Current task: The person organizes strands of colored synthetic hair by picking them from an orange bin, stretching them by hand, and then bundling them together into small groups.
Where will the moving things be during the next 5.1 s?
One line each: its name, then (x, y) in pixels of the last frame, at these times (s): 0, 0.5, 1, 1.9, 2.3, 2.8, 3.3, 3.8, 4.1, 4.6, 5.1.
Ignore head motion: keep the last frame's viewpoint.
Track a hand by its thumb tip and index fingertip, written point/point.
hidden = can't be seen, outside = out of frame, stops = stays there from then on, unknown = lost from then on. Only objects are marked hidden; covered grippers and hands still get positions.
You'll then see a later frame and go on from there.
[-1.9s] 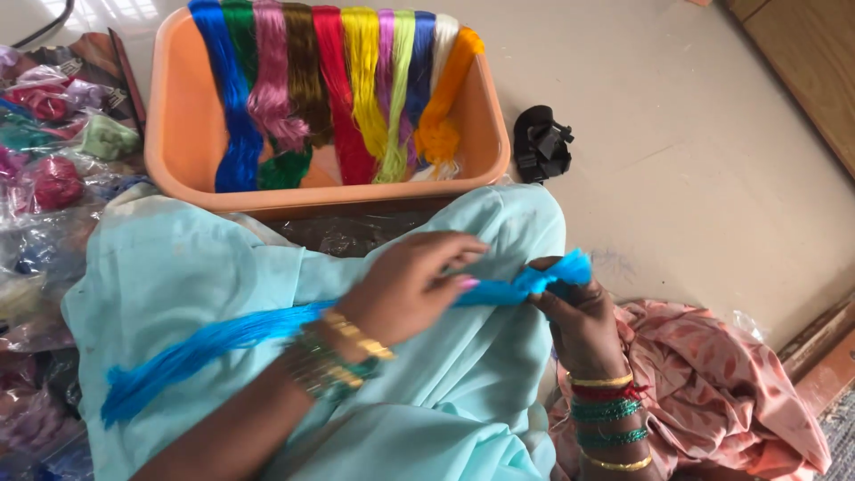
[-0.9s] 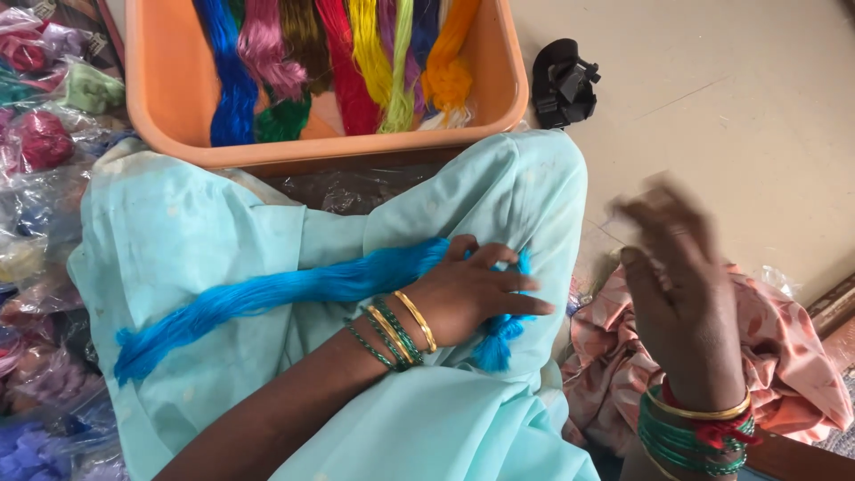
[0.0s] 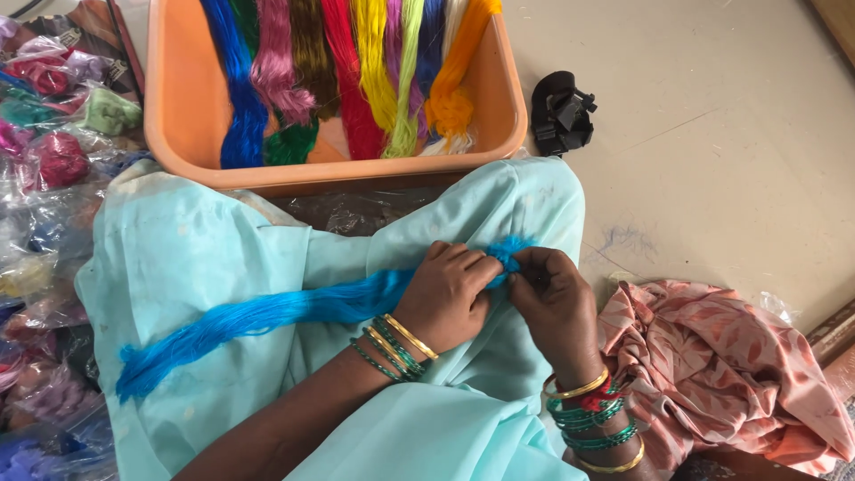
left hand: (484, 293)/(493, 277) (494, 273)/(489, 266) (487, 285)/(492, 277) (486, 291)/(484, 278) (491, 285)/(489, 279) (485, 275)/(490, 270) (489, 268)/(487, 261) (501, 281)/(487, 237) (513, 282)/(503, 254) (500, 277)/(488, 249) (493, 291)/(487, 273)
right hand: (515, 277)/(521, 257) (519, 286)/(519, 270) (521, 287)/(516, 272) (517, 290)/(507, 270) (514, 293)/(504, 268) (523, 289)/(517, 278) (519, 281)/(511, 258) (540, 277)/(538, 265) (540, 282)/(537, 267) (540, 274)/(539, 264) (575, 269)/(573, 255)

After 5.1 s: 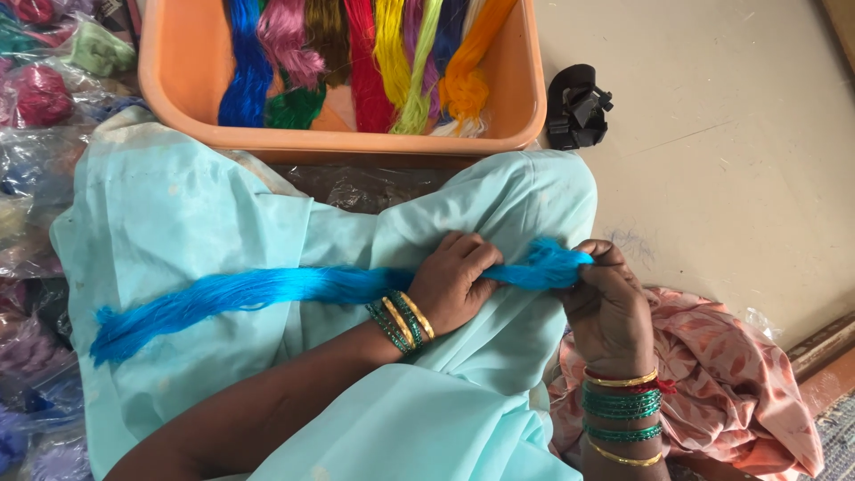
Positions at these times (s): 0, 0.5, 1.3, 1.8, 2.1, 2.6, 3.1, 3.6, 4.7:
turquoise synthetic hair bundle: (334, 285) (355, 284) (355, 281) (334, 282) (322, 284) (323, 284) (317, 290) (293, 288) (391, 196)
left hand: (499, 282)/(496, 263) (503, 273)/(495, 256) (511, 251)/(497, 241) (496, 245)/(490, 235) (512, 255)/(495, 251) (487, 236)/(476, 244) (510, 254)/(499, 261) (507, 260)/(511, 249) outside
right hand: (585, 267)/(585, 253) (627, 270)/(637, 244) (651, 261)/(672, 218) (619, 244)/(597, 213) (579, 272)/(599, 187) (678, 253)/(678, 217) (562, 236)/(568, 215) (556, 269)/(542, 230) (464, 239)/(390, 147)

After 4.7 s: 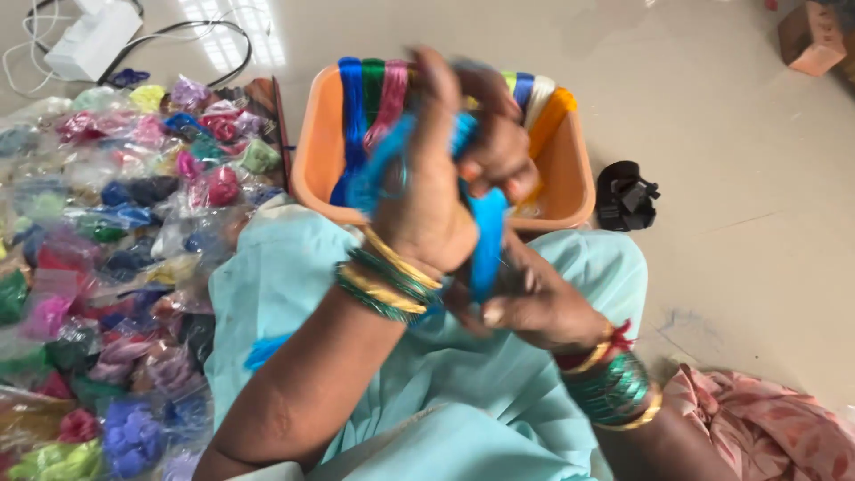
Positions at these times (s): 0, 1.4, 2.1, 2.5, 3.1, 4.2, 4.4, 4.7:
turquoise synthetic hair bundle: (486, 247) (485, 285) (438, 288) (453, 304) (417, 298) (431, 306) (453, 315) (381, 292)
left hand: (409, 55)/(486, 122) (283, 235)/(317, 270) (246, 238)/(288, 282) (265, 235)/(311, 277) (136, 255)/(191, 295) (221, 243)/(274, 280) (283, 243)/(328, 286) (135, 242)/(159, 286)
right hand: (531, 282)/(480, 221) (703, 297)/(684, 282) (639, 291)/(614, 265) (622, 304)/(628, 242) (707, 312)/(675, 282) (696, 308)/(703, 262) (477, 333)/(475, 247) (569, 309)/(552, 285)

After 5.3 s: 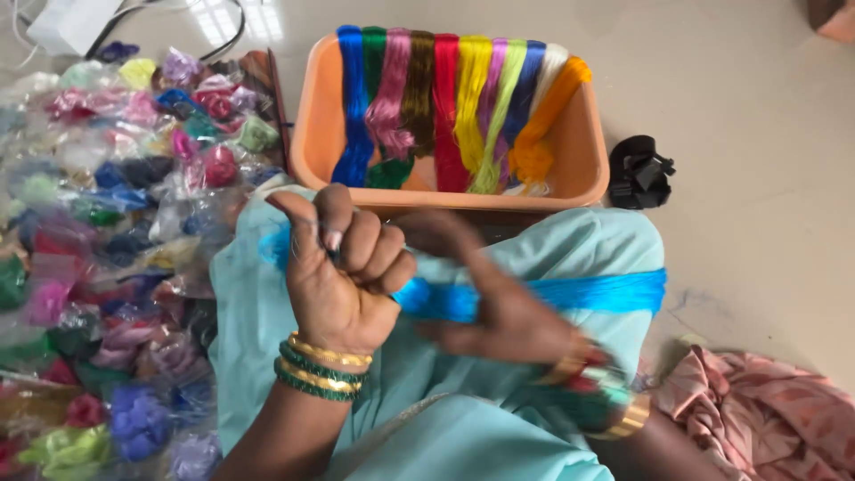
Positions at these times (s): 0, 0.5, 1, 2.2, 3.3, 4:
turquoise synthetic hair bundle: (452, 302) (412, 283) (432, 239) (470, 301) (403, 293) (421, 333)
left hand: (267, 193)/(324, 242) (118, 203)/(152, 250) (406, 21)/(424, 122) (377, 330)/(385, 326) (284, 342)/(303, 308) (371, 367)/(385, 346)
right hand: (440, 329)/(430, 211) (742, 317)/(728, 288) (392, 298)/(393, 284) (586, 329)/(633, 243) (533, 283)/(515, 241) (440, 374)/(441, 253)

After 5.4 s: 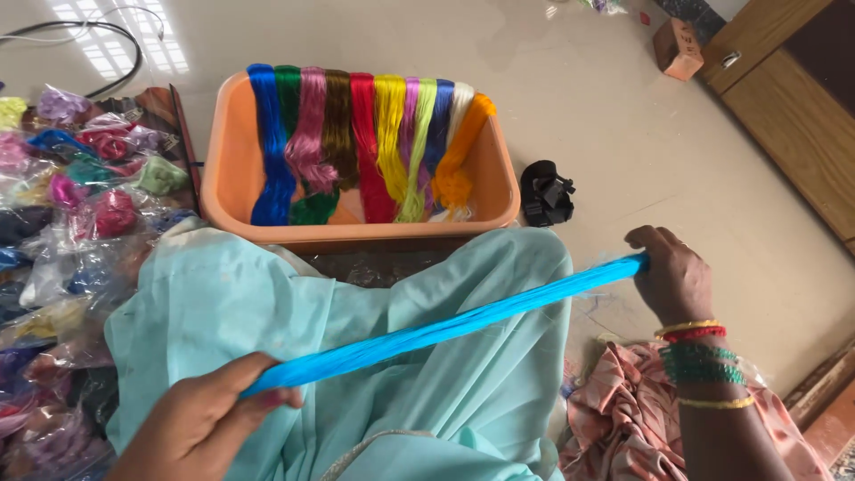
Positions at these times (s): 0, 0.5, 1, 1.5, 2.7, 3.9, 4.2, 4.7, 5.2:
turquoise synthetic hair bundle: (401, 342) (360, 384) (351, 335) (384, 377) (403, 334) (377, 353) (338, 331) (377, 344) (355, 328)
left hand: (262, 403)/(283, 387) (310, 408)/(327, 378) (245, 387)/(256, 364) (293, 418)/(309, 393) (284, 382)/(286, 368) (310, 383)/(312, 360) (218, 393)/(226, 365) (295, 372)/(296, 357) (210, 390)/(216, 361)
right hand: (633, 258)/(627, 240) (403, 373)/(373, 310) (617, 300)/(617, 273) (446, 378)/(406, 346) (623, 287)/(610, 253) (445, 347)/(442, 272) (532, 290)/(508, 261) (545, 287)/(532, 243) (575, 302)/(558, 282)

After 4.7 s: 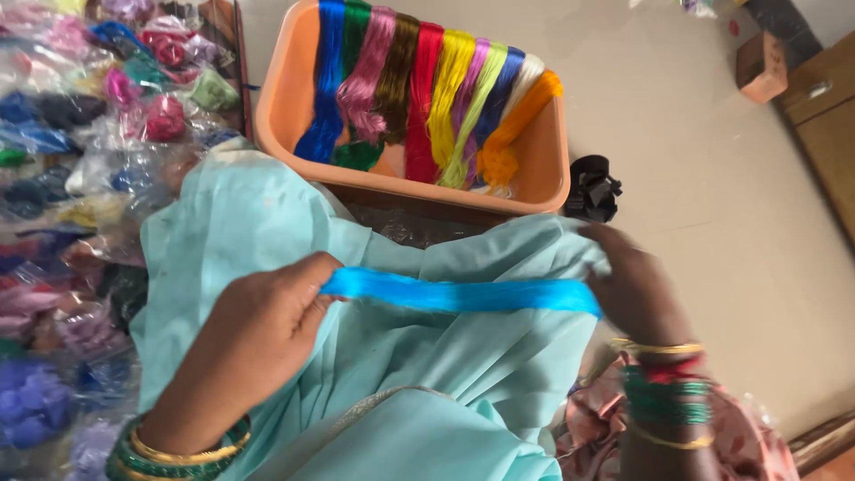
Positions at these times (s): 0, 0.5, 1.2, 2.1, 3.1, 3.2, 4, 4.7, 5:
turquoise synthetic hair bundle: (407, 293) (387, 273) (400, 299) (415, 306) (367, 265) (375, 282) (397, 317) (392, 318) (414, 301)
left hand: (331, 299)/(335, 284) (244, 298)/(254, 272) (334, 320)/(341, 297) (334, 331)/(342, 303) (221, 296)/(230, 264) (238, 299)/(242, 275) (296, 346)/(297, 323) (385, 325)/(365, 315) (344, 313)/(343, 309)
right hand: (582, 275)/(578, 228) (607, 297)/(592, 274) (461, 312)/(428, 266) (493, 307)/(471, 271) (580, 250)/(566, 225) (644, 260)/(637, 238) (485, 316)/(463, 291) (400, 349)/(380, 271) (556, 312)/(537, 281)

